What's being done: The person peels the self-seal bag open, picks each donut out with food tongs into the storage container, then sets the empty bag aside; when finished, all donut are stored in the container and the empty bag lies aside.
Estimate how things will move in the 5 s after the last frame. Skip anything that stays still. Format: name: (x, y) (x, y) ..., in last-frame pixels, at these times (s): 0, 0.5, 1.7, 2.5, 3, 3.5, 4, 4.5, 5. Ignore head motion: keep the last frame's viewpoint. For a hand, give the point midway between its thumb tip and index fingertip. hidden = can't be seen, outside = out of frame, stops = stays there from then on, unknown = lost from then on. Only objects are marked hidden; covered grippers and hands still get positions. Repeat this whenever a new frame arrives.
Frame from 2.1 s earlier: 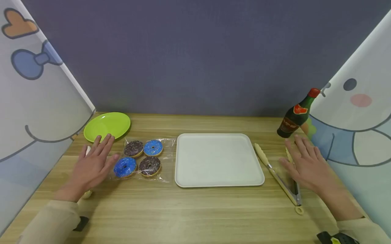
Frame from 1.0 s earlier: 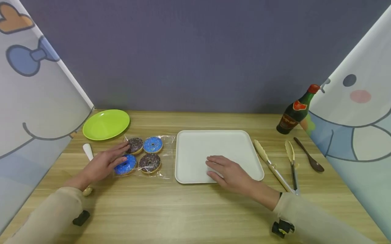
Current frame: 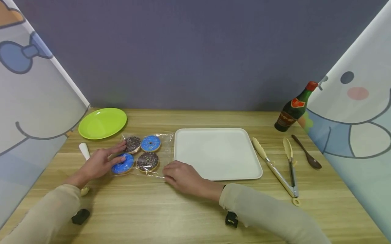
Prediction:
right hand: (160, 180) (160, 180) (168, 173) (160, 171) (172, 168) (175, 168) (167, 160) (164, 158) (175, 155)

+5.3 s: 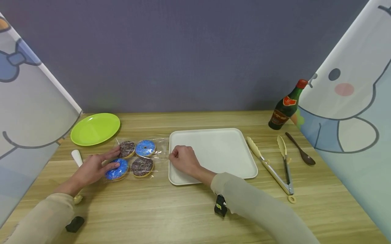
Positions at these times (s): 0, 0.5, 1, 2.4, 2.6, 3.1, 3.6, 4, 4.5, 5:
right hand: (170, 159) (163, 153) (165, 150) (166, 145) (168, 144) (169, 142) (171, 143) (169, 152) (168, 158) (167, 158)

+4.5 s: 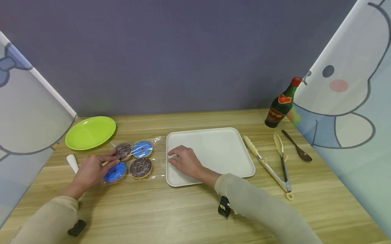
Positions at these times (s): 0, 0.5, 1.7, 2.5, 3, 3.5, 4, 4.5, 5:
right hand: (165, 160) (164, 159) (165, 164) (163, 162) (161, 162) (160, 159) (159, 157) (159, 152) (159, 159)

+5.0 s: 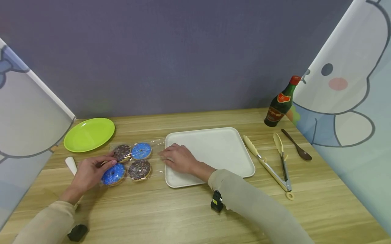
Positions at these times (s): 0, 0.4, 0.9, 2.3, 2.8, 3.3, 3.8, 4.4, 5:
metal tongs with cream tips: (272, 163) (272, 163) (272, 163) (273, 163) (276, 159) (279, 155) (257, 148) (211, 157) (192, 161)
right hand: (158, 160) (159, 157) (186, 156) (281, 170) (286, 166) (291, 163) (265, 156) (219, 164) (197, 166)

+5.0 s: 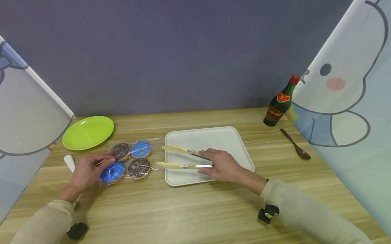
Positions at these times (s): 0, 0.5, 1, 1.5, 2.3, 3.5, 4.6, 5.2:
metal tongs with cream tips: (192, 160) (184, 161) (181, 161) (178, 158) (174, 160) (187, 157) (216, 144) (214, 144)
chocolate sprinkled donut: (139, 168) (139, 168) (139, 168) (139, 168) (137, 169) (150, 161) (183, 139) (183, 137)
right hand: (198, 165) (190, 165) (186, 163) (185, 160) (181, 161) (195, 159) (225, 148) (222, 147)

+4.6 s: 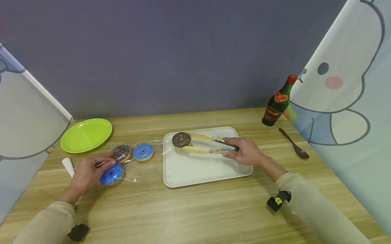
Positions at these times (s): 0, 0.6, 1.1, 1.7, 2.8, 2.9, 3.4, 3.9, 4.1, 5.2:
metal tongs with cream tips: (214, 145) (213, 144) (214, 144) (206, 151) (177, 158) (175, 158) (172, 157) (171, 157) (171, 158) (188, 165)
light blue sprinkled donut: (143, 152) (143, 152) (143, 152) (143, 152) (143, 152) (143, 152) (143, 152) (143, 153) (144, 154) (156, 161)
right hand: (223, 149) (220, 147) (221, 148) (214, 154) (184, 162) (182, 161) (178, 160) (177, 161) (179, 162) (197, 169)

